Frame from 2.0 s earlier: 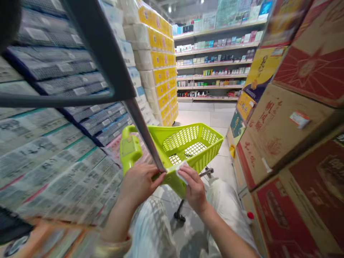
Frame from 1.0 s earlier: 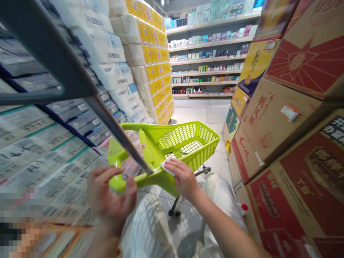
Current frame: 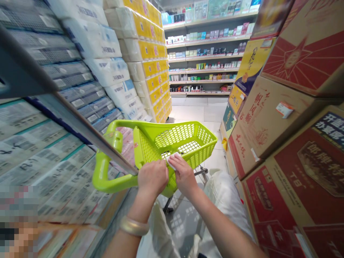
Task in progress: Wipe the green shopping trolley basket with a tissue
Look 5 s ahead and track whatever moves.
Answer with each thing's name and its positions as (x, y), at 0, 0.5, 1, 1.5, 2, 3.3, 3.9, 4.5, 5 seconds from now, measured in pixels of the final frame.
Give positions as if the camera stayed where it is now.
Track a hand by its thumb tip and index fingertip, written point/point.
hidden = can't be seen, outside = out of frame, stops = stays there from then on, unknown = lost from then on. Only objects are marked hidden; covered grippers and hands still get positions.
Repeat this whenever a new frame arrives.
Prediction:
white tissue: (174, 159) (170, 164) (182, 163) (187, 163) (174, 169) (171, 169) (181, 164) (193, 163) (192, 165)
left hand: (164, 166)/(163, 169) (162, 171)/(161, 174) (164, 174)/(163, 178) (164, 174)/(163, 179) (164, 175)/(162, 179) (162, 175)/(160, 177) (162, 174)/(160, 177) (159, 166)/(161, 162) (174, 170)/(176, 167)
right hand: (178, 168)/(168, 159) (175, 173)/(165, 164) (186, 172)/(176, 162) (188, 171)/(179, 161) (180, 177)/(169, 167) (176, 179)/(164, 170) (185, 173)/(175, 163) (195, 170)/(186, 160) (195, 175)/(187, 162)

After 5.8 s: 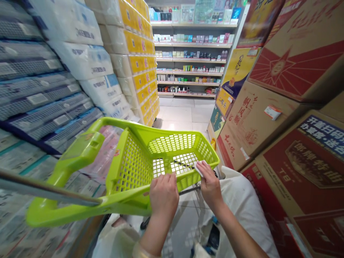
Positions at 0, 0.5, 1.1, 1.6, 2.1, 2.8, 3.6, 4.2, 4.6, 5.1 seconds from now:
green shopping trolley: (144, 159) (143, 162) (146, 172) (146, 173) (144, 173) (146, 172) (147, 172) (149, 168) (151, 164) (150, 162)
white tissue: (199, 167) (192, 172) (196, 178) (205, 174) (206, 172) (195, 178) (192, 181) (216, 169) (206, 174) (209, 174)
left hand: (174, 179)/(176, 174) (174, 180)/(175, 176) (177, 189)/(179, 184) (177, 189)/(179, 185) (178, 189)/(179, 186) (179, 189)/(180, 186) (180, 188)/(181, 186) (179, 186)/(180, 183) (176, 184)/(177, 183) (170, 183)/(170, 182)
right hand: (200, 177)/(191, 165) (199, 182)/(188, 170) (203, 187)/(192, 177) (207, 183)/(197, 172) (209, 182)/(199, 170) (202, 187)/(191, 177) (201, 190)/(190, 180) (218, 179)/(211, 166) (211, 185)/(202, 173) (213, 184)/(205, 171)

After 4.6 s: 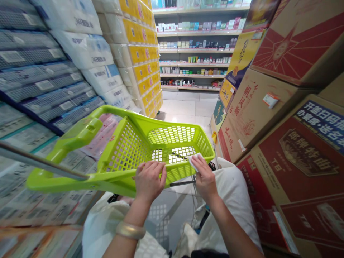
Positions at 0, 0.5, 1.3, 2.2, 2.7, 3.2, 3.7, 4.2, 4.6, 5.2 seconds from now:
green shopping trolley: (141, 147) (141, 145) (138, 147) (136, 147) (136, 148) (135, 148) (133, 150) (134, 151) (138, 149) (150, 141)
white tissue: (195, 161) (198, 160) (180, 164) (200, 162) (203, 163) (204, 165) (202, 166) (196, 166) (206, 167) (196, 171)
left hand: (164, 167)/(166, 166) (158, 165)/(159, 165) (171, 172)/(175, 160) (169, 172)/(173, 162) (169, 173)/(173, 163) (169, 174)/(173, 165) (169, 177)/(174, 167) (169, 177)/(174, 168) (171, 175)/(177, 167) (165, 167)/(166, 158)
right hand: (199, 171)/(191, 159) (202, 170)/(194, 158) (186, 172)/(176, 161) (203, 171)/(195, 159) (206, 171)/(198, 160) (207, 173)/(198, 164) (206, 174)/(197, 165) (202, 174)/(192, 168) (211, 173)/(202, 168) (200, 179)/(191, 174)

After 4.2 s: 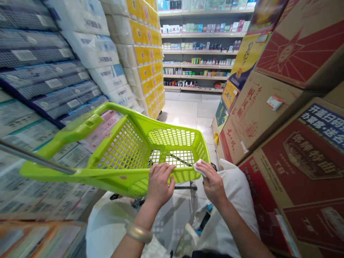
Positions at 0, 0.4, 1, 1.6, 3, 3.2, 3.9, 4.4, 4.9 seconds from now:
green shopping trolley: (138, 149) (142, 147) (154, 140) (164, 140) stops
white tissue: (198, 166) (209, 167) (198, 171) (192, 174) (203, 167) (188, 177) (200, 170) (196, 172) (200, 169)
left hand: (172, 176)/(176, 168) (174, 175)/(179, 167) (167, 166)/(169, 157) (180, 186)/(181, 174) (175, 188)/(178, 181) stops
right hand: (205, 174)/(195, 167) (214, 173)/(205, 168) (203, 179)/(194, 174) (199, 184)/(188, 178) (209, 177)/(198, 168) (197, 188)/(185, 180) (206, 181)/(194, 172) (202, 183)/(191, 173) (205, 180)/(194, 170)

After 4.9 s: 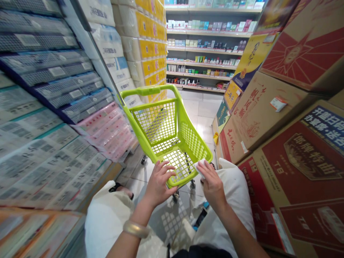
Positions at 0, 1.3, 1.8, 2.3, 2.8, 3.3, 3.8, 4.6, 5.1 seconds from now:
white tissue: (200, 166) (204, 164) (203, 164) (194, 171) (188, 173) (192, 169) (189, 173) (205, 164) (180, 185)
left hand: (174, 184)/(177, 177) (174, 185)/(176, 179) (173, 185)/(176, 179) (173, 186)/(176, 180) (173, 186)/(175, 180) (173, 186)/(175, 181) (173, 186)/(175, 182) (167, 186)/(168, 184) (164, 194)/(168, 170)
right hand: (204, 177)/(194, 167) (209, 174)/(200, 165) (209, 176)/(201, 166) (200, 184)/(190, 175) (195, 185)/(183, 176) (196, 182)/(185, 174) (194, 186)/(182, 179) (210, 171)/(200, 168) (186, 198)/(173, 195)

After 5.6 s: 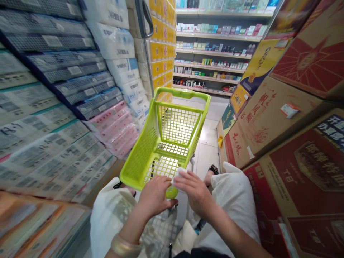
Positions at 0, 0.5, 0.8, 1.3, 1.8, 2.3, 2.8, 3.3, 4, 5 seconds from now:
white tissue: (179, 176) (171, 187) (178, 171) (170, 190) (171, 189) (174, 178) (181, 167) (179, 170) stops
left hand: (174, 200)/(174, 187) (170, 199)/(169, 193) stops
right hand: (184, 189)/(172, 187) (180, 196)/(168, 197) (185, 182)/(173, 181) (179, 200)/(167, 202) (182, 197)/(168, 201) (183, 189)/(170, 191) (187, 178)/(175, 176) (186, 182)/(173, 182) stops

